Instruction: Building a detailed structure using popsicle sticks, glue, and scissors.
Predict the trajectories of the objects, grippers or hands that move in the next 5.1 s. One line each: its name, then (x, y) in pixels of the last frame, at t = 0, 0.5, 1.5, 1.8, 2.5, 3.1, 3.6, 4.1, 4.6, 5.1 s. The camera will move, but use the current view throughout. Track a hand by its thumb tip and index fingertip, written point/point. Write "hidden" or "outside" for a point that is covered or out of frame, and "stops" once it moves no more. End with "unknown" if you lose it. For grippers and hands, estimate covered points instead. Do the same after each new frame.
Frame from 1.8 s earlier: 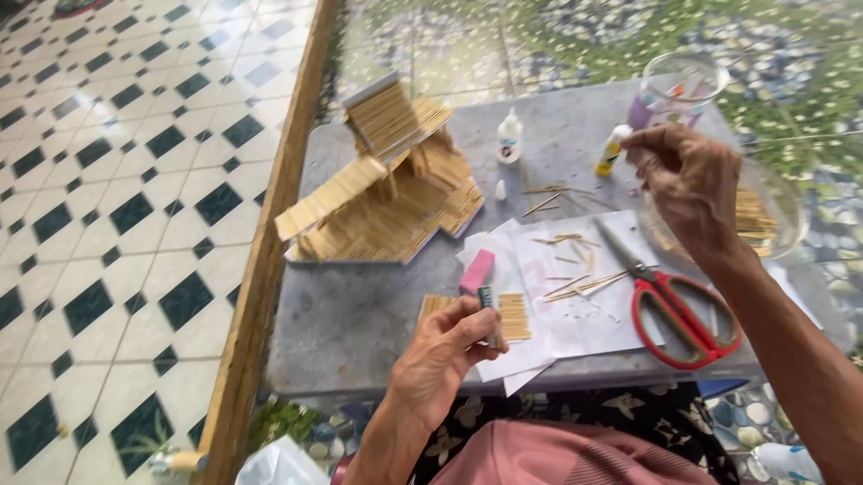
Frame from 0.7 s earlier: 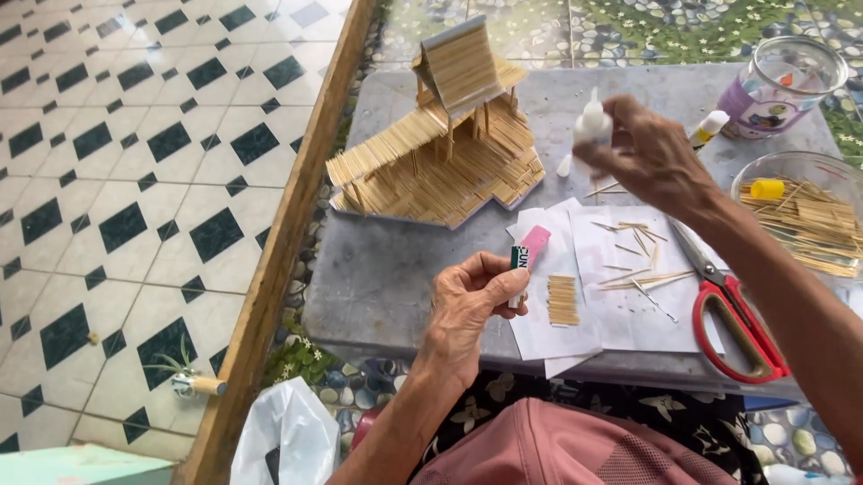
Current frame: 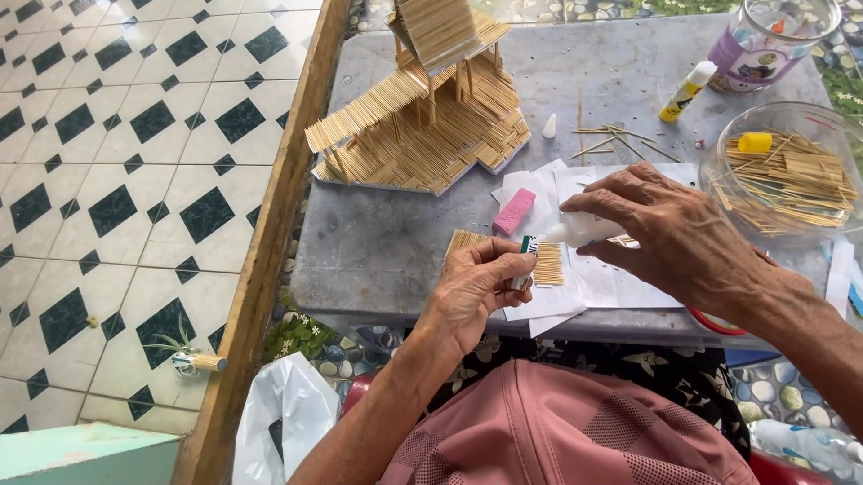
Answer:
white liquid glue bottle: (588, 228) (589, 227) (586, 221) (587, 223) (582, 223) (589, 223) (599, 231) (584, 253) (576, 251) (571, 249)
small stick panel with green-and-white printed backing: (525, 260) (529, 261) (525, 261) (526, 263) (520, 260) (516, 254) (517, 243) stops
left hand: (536, 259)/(522, 258) (541, 261)/(524, 261) (538, 262)/(520, 258) (538, 263)/(522, 258) (534, 263)/(516, 257) (528, 254)/(514, 251) (526, 242)/(513, 250) stops
right hand: (581, 250)/(565, 207) (588, 235)/(574, 209) (587, 238)/(566, 205) (583, 233)/(567, 206) (587, 237)/(562, 209) (585, 242)/(567, 202) (579, 261)/(577, 211) (576, 275)/(566, 228) (571, 265)/(557, 230) (568, 256)/(551, 229)

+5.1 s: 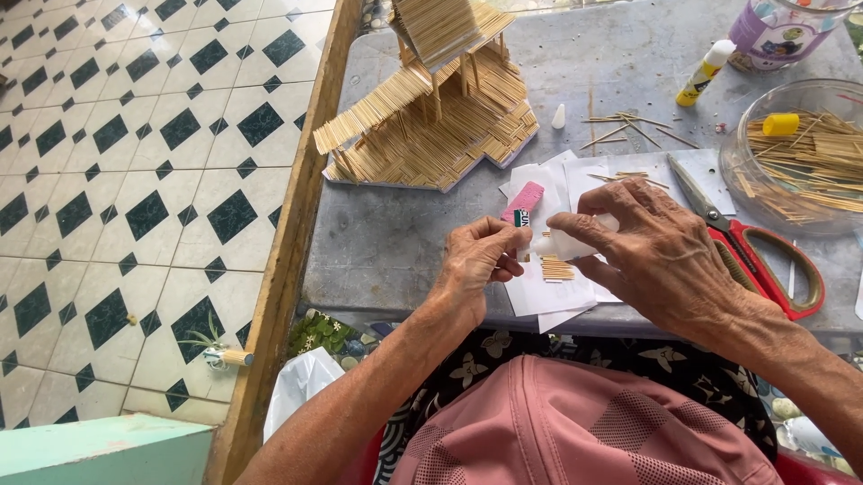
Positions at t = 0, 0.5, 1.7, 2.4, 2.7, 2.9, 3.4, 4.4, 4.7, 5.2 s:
white liquid glue bottle: (574, 241) (581, 236) (580, 68) stops
small stick panel with green-and-white printed backing: (522, 234) (519, 230) (506, 222) (518, 232) (496, 217) (448, 175) hidden hidden hidden hidden
left hand: (529, 233)/(516, 242) (525, 228)/(510, 238) (515, 224)/(502, 232) (522, 231)/(511, 241) (462, 195)/(480, 223) (423, 188)/(427, 195) (378, 184)/(374, 167) (387, 193)/(383, 170) stops
right hand: (573, 248)/(553, 222) (581, 250)/(562, 216) (547, 202)/(531, 205) (538, 224)/(527, 224) (518, 201)/(502, 208) (466, 161)/(465, 166) (424, 136)/(418, 138) (411, 141)/(411, 145) stops

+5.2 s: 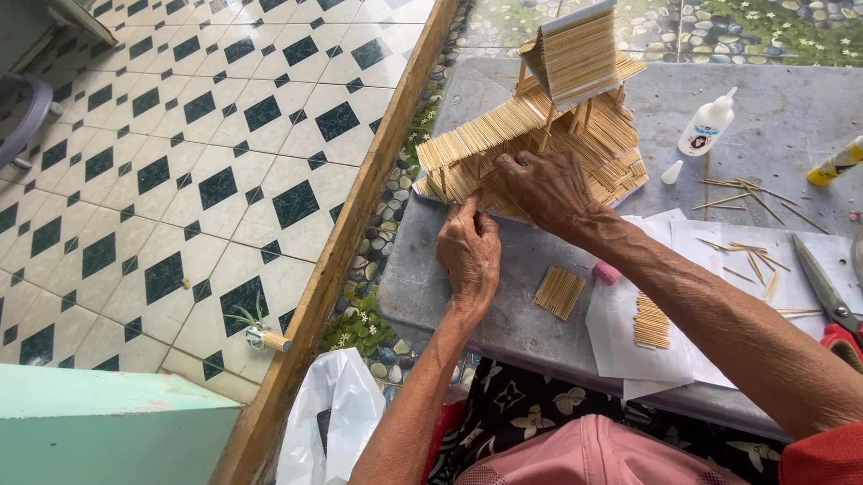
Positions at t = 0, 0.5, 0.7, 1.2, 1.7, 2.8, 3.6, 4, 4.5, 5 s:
left hand: (480, 218)/(479, 193) (480, 216)/(481, 192) (476, 215)/(479, 191) (485, 213)/(477, 190) (486, 213)/(476, 188) (488, 212)/(479, 189) (499, 213)/(493, 180) stops
right hand: (514, 174)/(517, 180) (598, 221)/(597, 220) (575, 201)/(561, 190) (534, 167)/(535, 151) (530, 180)/(515, 169) (519, 181)/(531, 197) (523, 184)/(520, 175) (517, 184)/(525, 190) (521, 184)/(515, 169) (527, 183)/(528, 176)

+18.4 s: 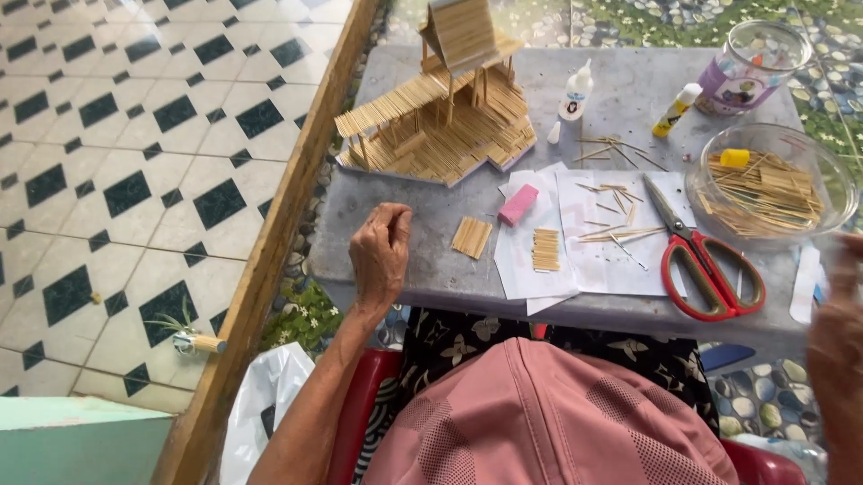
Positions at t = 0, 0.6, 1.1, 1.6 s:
right hand: (830, 267)/(834, 254) (549, 263)/(557, 223) (541, 269)/(550, 229) (539, 267)/(548, 227)

